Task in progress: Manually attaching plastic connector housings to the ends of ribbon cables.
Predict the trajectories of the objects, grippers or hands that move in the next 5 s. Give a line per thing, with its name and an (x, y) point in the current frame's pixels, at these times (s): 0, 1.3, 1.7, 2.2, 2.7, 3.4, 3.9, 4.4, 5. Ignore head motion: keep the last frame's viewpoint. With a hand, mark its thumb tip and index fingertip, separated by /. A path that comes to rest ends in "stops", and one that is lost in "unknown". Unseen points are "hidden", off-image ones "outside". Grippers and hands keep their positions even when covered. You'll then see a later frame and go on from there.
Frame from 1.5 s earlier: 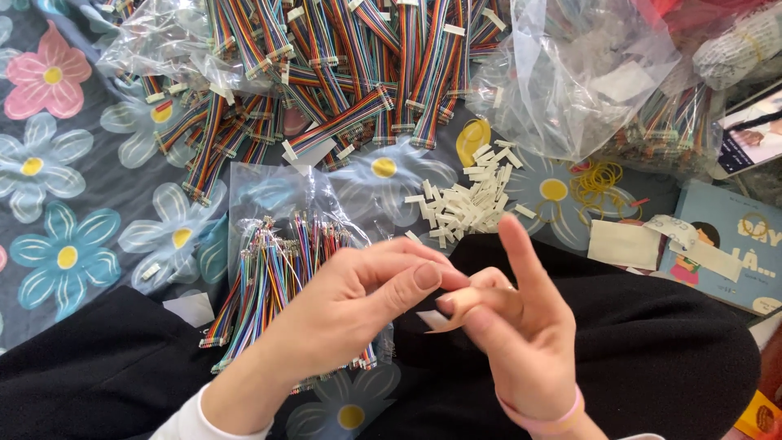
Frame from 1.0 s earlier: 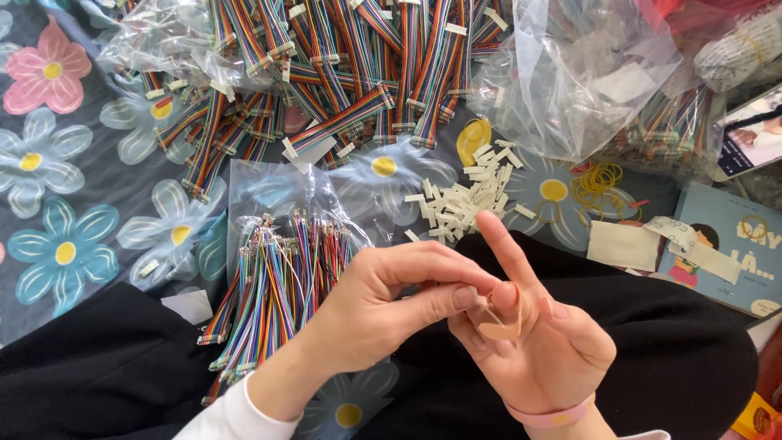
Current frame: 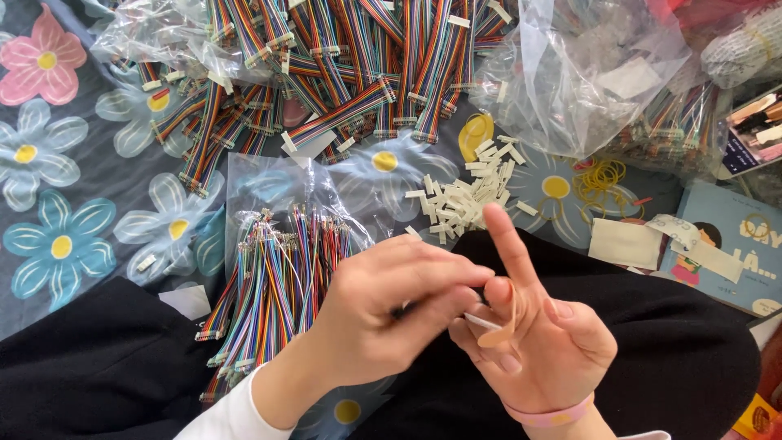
tan adhesive bandage: (506, 325) (490, 314) (490, 317) (490, 317) (500, 291) (494, 296) (498, 296) hidden hidden
white bandage backing paper: (481, 323) hidden (471, 306) (440, 262) (443, 331) (450, 324) hidden hidden hidden
left hand: (464, 300)/(481, 282) (463, 303)/(484, 287) (457, 295)/(476, 283) (425, 255)/(436, 245) (436, 321)/(449, 301) (444, 310)/(450, 311) (437, 272)/(447, 281) unknown
right hand: (554, 309)/(487, 213) (506, 323)/(487, 228) (512, 322)/(481, 229) (515, 320)/(482, 230) (531, 307)/(501, 228) (499, 309)/(493, 232) (494, 323)/(497, 229) (601, 328)/(594, 324) (427, 217)/(437, 198)

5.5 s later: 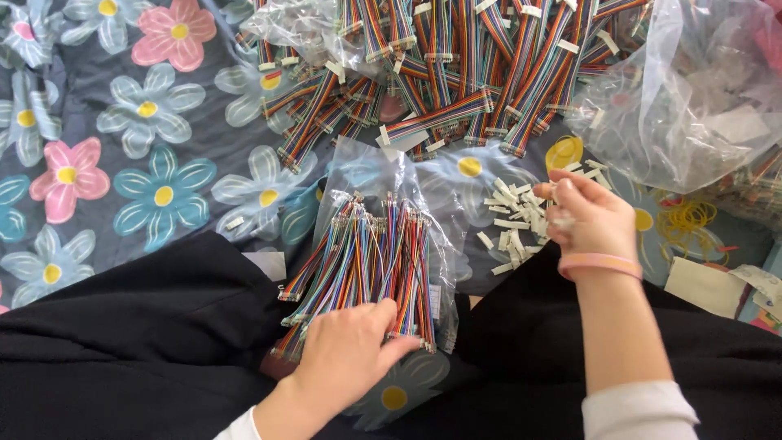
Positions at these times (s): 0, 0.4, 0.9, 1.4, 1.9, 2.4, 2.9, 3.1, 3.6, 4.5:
handful of white connector housings: (560, 220) (541, 325) (519, 340) (498, 354) (478, 367) (468, 382) (499, 347) (513, 331) (503, 332) (503, 337)
rainbow ribbon cable: hidden hidden hidden (473, 333) (435, 294) (409, 303) (394, 326) (399, 365) (407, 378) (405, 379)
left hand: (413, 338)/(379, 331) (426, 349)/(425, 337) (435, 352)/(434, 346) (398, 278)/(415, 279) (430, 353)/(455, 350) (413, 286)/(432, 298) (404, 265)/(420, 266) (436, 320)/(441, 331) (439, 348)/(429, 361) (439, 347)/(436, 358)
right hand: (565, 187)/(556, 173) (539, 281)/(520, 269) (476, 315)/(467, 342) (492, 431)/outside (444, 361)/(440, 373) (426, 383)/(423, 392) (438, 375)/(419, 366) (469, 317)/(455, 314) (459, 328)/(451, 316) (457, 338)/(446, 321)

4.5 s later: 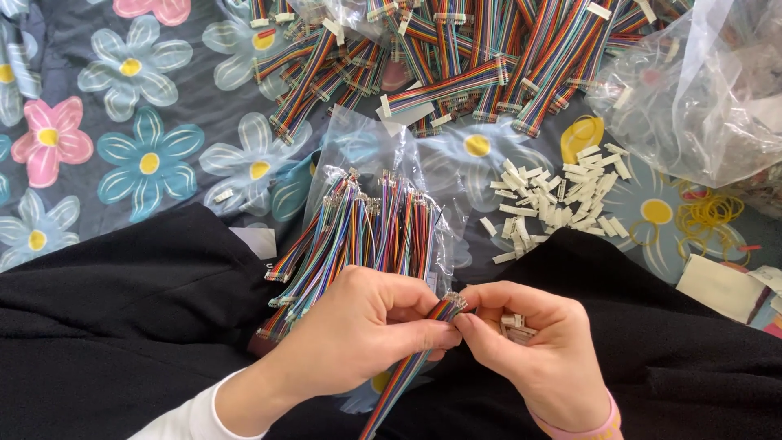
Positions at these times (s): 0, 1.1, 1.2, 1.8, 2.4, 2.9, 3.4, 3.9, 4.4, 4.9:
handful of white connector housings: (516, 326) (508, 317) (501, 315) (507, 316) hidden hidden (490, 350) (488, 344) (487, 345) hidden
rainbow ribbon cable: (408, 369) (411, 356) (406, 356) (400, 350) (401, 358) (400, 375) (399, 374) (393, 366) (396, 373) (395, 375)
left hand: (447, 337)/(443, 349) (444, 316)/(444, 325) (439, 315)/(440, 324) (439, 314)/(434, 316) (439, 316)/(442, 320) (441, 331)/(444, 332) (439, 326)/(443, 330) (433, 325)/(436, 330) (436, 328)/(436, 333) (437, 330)/(429, 340)
right hand: (465, 327)/(454, 307) (467, 303)/(463, 300) (462, 301)/(457, 302) (470, 297)/(459, 289) (481, 296)/(451, 289) (473, 297)/(448, 298) (479, 289)/(461, 314) (471, 291)/(448, 301) (476, 287)/(469, 322) (462, 289)/(432, 298)

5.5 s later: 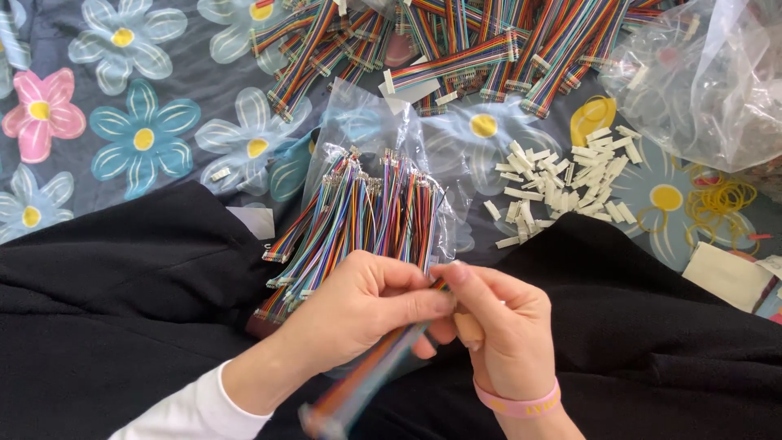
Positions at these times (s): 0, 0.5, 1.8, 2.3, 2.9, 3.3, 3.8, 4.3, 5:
handful of white connector housings: hidden hidden (468, 339) (480, 348) (482, 342) (469, 322) stops
rainbow ribbon cable: (381, 357) (375, 326) (352, 340) (328, 343) (326, 333) (320, 329) stops
white connector housing: hidden hidden (471, 307) (436, 321) (433, 322) (423, 318) stops
left hand: (441, 304)/(446, 319) (431, 294)/(434, 309) (413, 326)/(419, 340) (395, 343)/(392, 359) (399, 333)/(384, 351) (395, 332)/(381, 344) (394, 333)/(382, 348) (392, 332)/(378, 347) (393, 331)/(376, 345)
right hand: (461, 275)/(438, 277) (479, 260)/(427, 272) (443, 320)/(433, 292) (450, 324)/(436, 313) (447, 329)/(433, 316) (438, 328)/(424, 313) stops

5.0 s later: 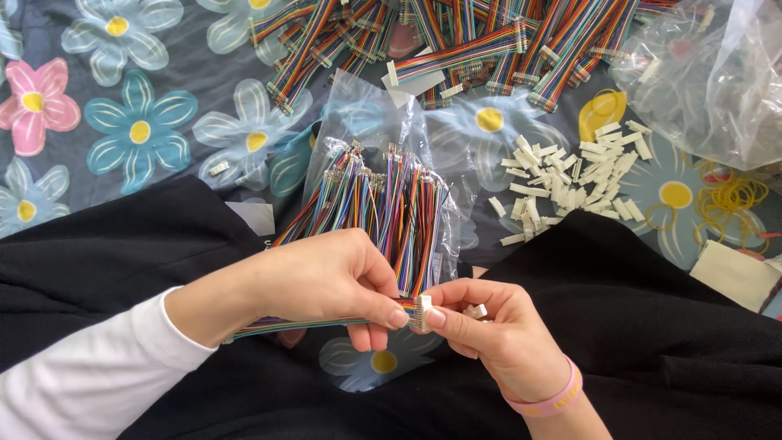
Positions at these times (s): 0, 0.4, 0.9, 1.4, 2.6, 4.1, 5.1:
handful of white connector housings: (475, 312) (464, 313) (459, 317) (469, 306) hidden hidden (461, 302)
rainbow ribbon cable: (323, 321) (324, 317) (318, 310) (331, 293) (452, 66) stops
white connector housing: (424, 313) (418, 303) (412, 304) (424, 288) hidden hidden hidden
rainbow ribbon cable: hidden hidden hidden hidden (413, 265) (377, 341) (361, 309)
left hand: (398, 321)/(381, 335) (399, 315)/(387, 332) (389, 314)/(366, 346) (395, 302)/(382, 316) (408, 281)/(387, 300) (437, 297)/(440, 315) (412, 282)/(426, 296)
right hand: (439, 319)/(425, 307) (422, 313)/(414, 299) (414, 317)/(408, 306) (430, 299)/(421, 288) (435, 292)/(422, 314) (463, 277)/(428, 268) (458, 281)/(435, 254)

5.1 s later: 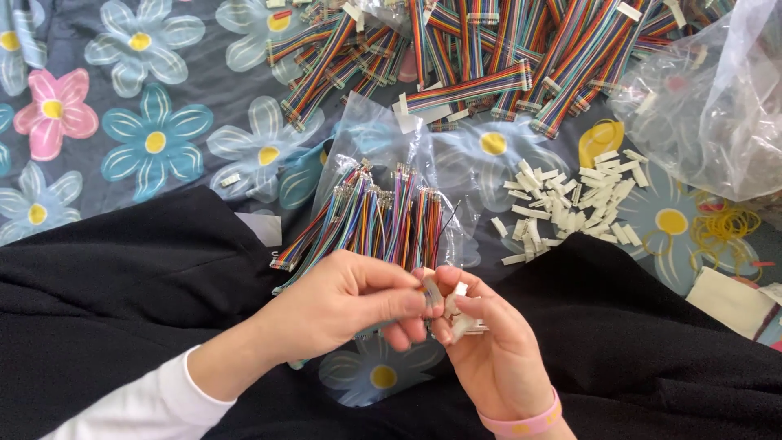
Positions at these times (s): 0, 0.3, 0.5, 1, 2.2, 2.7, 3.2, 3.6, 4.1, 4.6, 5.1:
handful of white connector housings: (464, 323) (460, 340) (460, 343) (450, 368) (479, 334) (477, 338) (473, 328) (464, 332) (465, 325) (463, 329) (516, 303)
rainbow ribbon cable: (364, 325) (358, 345) (358, 349) (352, 336) (331, 328) (329, 330) (337, 317) (329, 313) (330, 300) (325, 304) (407, 109)
white connector housing: (458, 292) (441, 302) (437, 306) hidden (427, 326) (425, 334) (426, 309) (418, 314) (426, 305) (417, 313) (459, 117)
left hand: (417, 302)/(431, 316) (420, 337)/(426, 352) (420, 339)/(426, 354) (412, 330)/(419, 343) (398, 341)/(385, 352) (396, 340)/(385, 352) (404, 324)/(394, 343) (393, 329)/(376, 354) (396, 311)/(374, 323) (394, 308)/(385, 331) (422, 163)/(415, 136)
right hand: (462, 301)/(439, 272) (447, 317)/(428, 283) (452, 305)/(436, 292) (439, 331)/(422, 309) (443, 337)/(426, 322) (439, 340)/(425, 328) (430, 323)/(424, 311) (420, 330)/(415, 316) (431, 315)/(422, 302) (426, 321)/(419, 309) (471, 288)/(460, 284)

